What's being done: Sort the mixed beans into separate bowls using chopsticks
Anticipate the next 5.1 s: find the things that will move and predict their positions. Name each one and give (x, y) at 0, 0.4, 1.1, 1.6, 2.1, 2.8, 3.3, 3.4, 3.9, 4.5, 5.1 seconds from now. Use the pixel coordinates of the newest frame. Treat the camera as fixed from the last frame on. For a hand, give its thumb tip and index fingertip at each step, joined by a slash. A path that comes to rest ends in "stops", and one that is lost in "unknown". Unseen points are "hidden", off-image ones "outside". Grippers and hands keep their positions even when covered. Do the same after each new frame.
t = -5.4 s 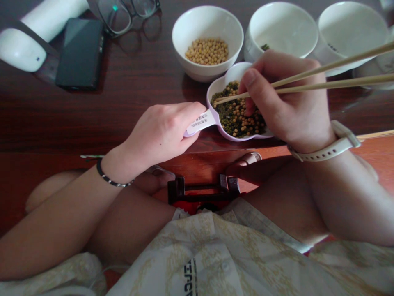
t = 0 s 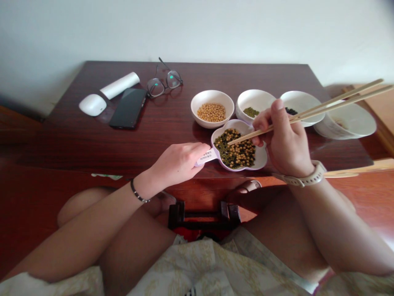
pair of wooden chopsticks: (297, 118) (300, 116) (304, 109) (305, 110) (299, 112) (293, 121) stops
right hand: (279, 100)/(264, 133) (277, 99)/(263, 127) (276, 101)/(264, 128) (278, 99)/(266, 127) (265, 109)/(257, 131) (264, 113)/(252, 136) (264, 114)/(251, 137) (265, 113)/(252, 137) (264, 114)/(251, 138) (263, 114)/(251, 139) (260, 117)/(250, 141)

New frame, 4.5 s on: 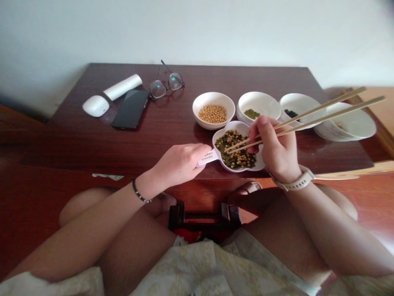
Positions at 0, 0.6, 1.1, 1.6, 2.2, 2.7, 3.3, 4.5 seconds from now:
pair of wooden chopsticks: (294, 123) (293, 123) (291, 125) (289, 129) (289, 128) (288, 129) (287, 129) (280, 134)
right hand: (264, 116)/(252, 140) (261, 119)/(251, 142) (257, 121)/(249, 143) (252, 125)/(247, 146) (250, 126)/(247, 146) (249, 126)/(247, 146) (248, 128)/(246, 145) (243, 131)/(243, 143)

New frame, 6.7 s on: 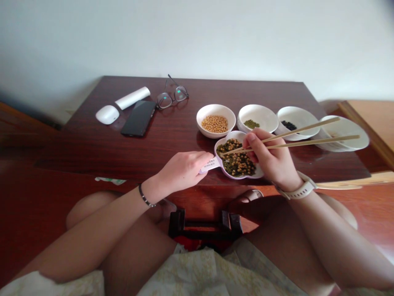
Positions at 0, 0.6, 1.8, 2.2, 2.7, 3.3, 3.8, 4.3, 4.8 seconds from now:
pair of wooden chopsticks: (282, 141) (292, 133) (292, 135) (291, 135) (291, 135) (291, 136) (286, 138) (282, 141) (281, 141)
right hand: (249, 135)/(246, 151) (268, 121)/(261, 142) (267, 122)/(261, 145) (266, 123)/(261, 145) (266, 124)/(261, 145) (265, 124)/(260, 146) (265, 126)/(258, 148) (257, 131)/(251, 152) (258, 129)/(252, 151)

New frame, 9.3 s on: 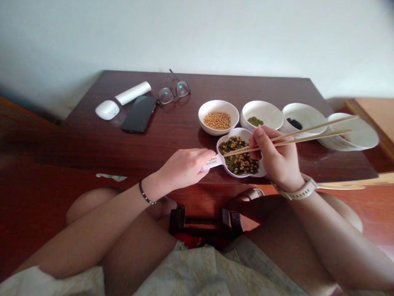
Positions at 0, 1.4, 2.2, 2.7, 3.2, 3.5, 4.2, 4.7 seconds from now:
right hand: (257, 130)/(252, 151) (257, 131)/(252, 151) (254, 132)/(250, 152) (253, 133)/(250, 152) (256, 131)/(251, 151) (259, 127)/(253, 148) (262, 125)/(252, 143) (260, 127)/(249, 145)

